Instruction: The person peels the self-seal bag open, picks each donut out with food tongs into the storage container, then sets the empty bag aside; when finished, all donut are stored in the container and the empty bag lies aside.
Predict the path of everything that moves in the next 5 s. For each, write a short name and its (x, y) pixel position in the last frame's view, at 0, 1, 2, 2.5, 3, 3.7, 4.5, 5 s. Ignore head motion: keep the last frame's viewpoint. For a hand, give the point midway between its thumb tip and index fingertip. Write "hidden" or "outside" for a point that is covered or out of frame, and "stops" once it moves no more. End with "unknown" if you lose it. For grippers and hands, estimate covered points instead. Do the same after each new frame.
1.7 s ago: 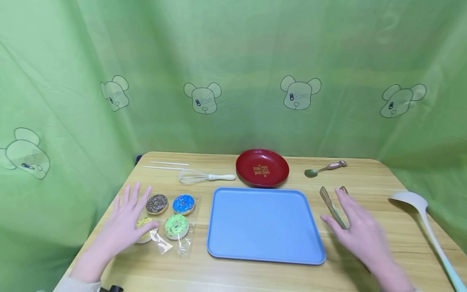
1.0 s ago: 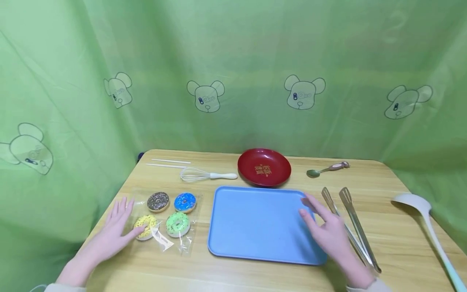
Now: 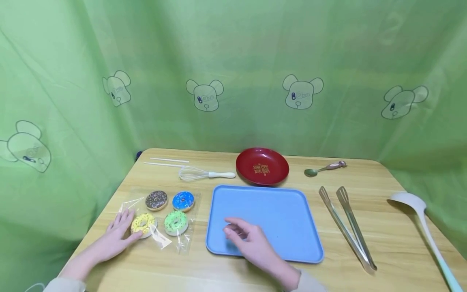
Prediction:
right hand: (235, 224) (190, 248) (194, 242) (203, 234) (208, 238) (205, 235) (207, 227) (213, 232)

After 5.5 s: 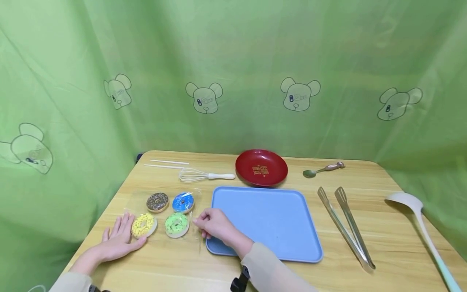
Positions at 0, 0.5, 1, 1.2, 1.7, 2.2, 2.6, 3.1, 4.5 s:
right hand: (207, 221) (205, 219) (213, 219) (215, 221) (215, 221) (209, 210) (214, 209) (219, 212) (211, 201)

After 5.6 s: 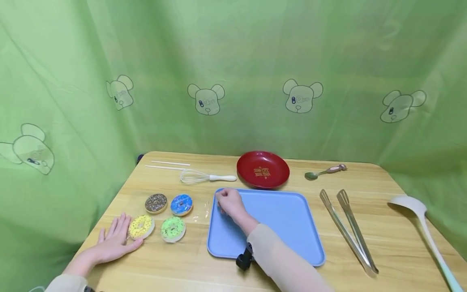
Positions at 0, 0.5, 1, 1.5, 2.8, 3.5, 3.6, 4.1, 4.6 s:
metal food tongs: (349, 230) (349, 230) (349, 230) (349, 230) (349, 230) (352, 222) (351, 221) (336, 212) (303, 213)
left hand: (148, 225) (149, 224) (163, 213) (188, 211) (198, 220) (197, 210) (197, 210) (194, 206) (192, 203)
right hand: (230, 196) (258, 199) (291, 199) (340, 204) (362, 226) (365, 224) (365, 222) (349, 216) (320, 219)

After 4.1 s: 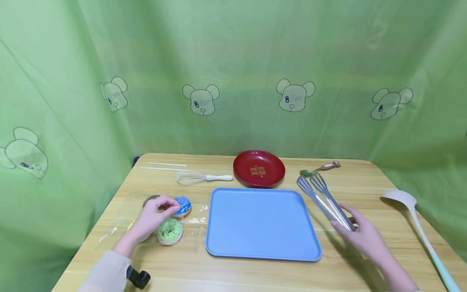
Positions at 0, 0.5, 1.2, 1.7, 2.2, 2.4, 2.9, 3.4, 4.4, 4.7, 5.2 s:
metal food tongs: (331, 207) (299, 209) (263, 218) (241, 219) (222, 220) (218, 221) (213, 220) (212, 220) (244, 220) (270, 218) (302, 223)
blue frosted donut: (181, 206) (181, 206) (181, 206) (181, 206) (181, 206) (181, 206) (181, 206) (181, 204) (210, 199) (236, 197) (268, 198)
right hand: (344, 211) (316, 215) (280, 221) (258, 221) (239, 222) (234, 222) (229, 221) (227, 221) (263, 224) (289, 226) (320, 230)

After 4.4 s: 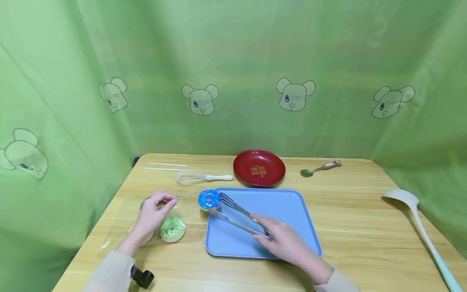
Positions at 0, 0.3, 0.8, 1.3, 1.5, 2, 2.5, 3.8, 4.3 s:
metal food tongs: (244, 220) (270, 219) (302, 223) (317, 228) (318, 229) (322, 226) (284, 226) (219, 226) (213, 226)
blue frosted donut: (209, 200) (236, 197) (268, 198) (284, 202) stops
right hand: (263, 224) (289, 226) (320, 230) (335, 236) (337, 236) (341, 235) (302, 231) (239, 227) (233, 225)

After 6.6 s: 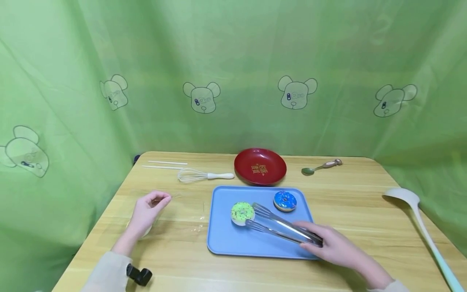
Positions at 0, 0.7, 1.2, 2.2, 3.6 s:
metal food tongs: (285, 228) (318, 242) (325, 248) (295, 226) (216, 221)
green frosted donut: (243, 213) (275, 222) (279, 227) stops
right hand: (306, 232) (342, 250) (350, 255) (315, 232) (232, 222)

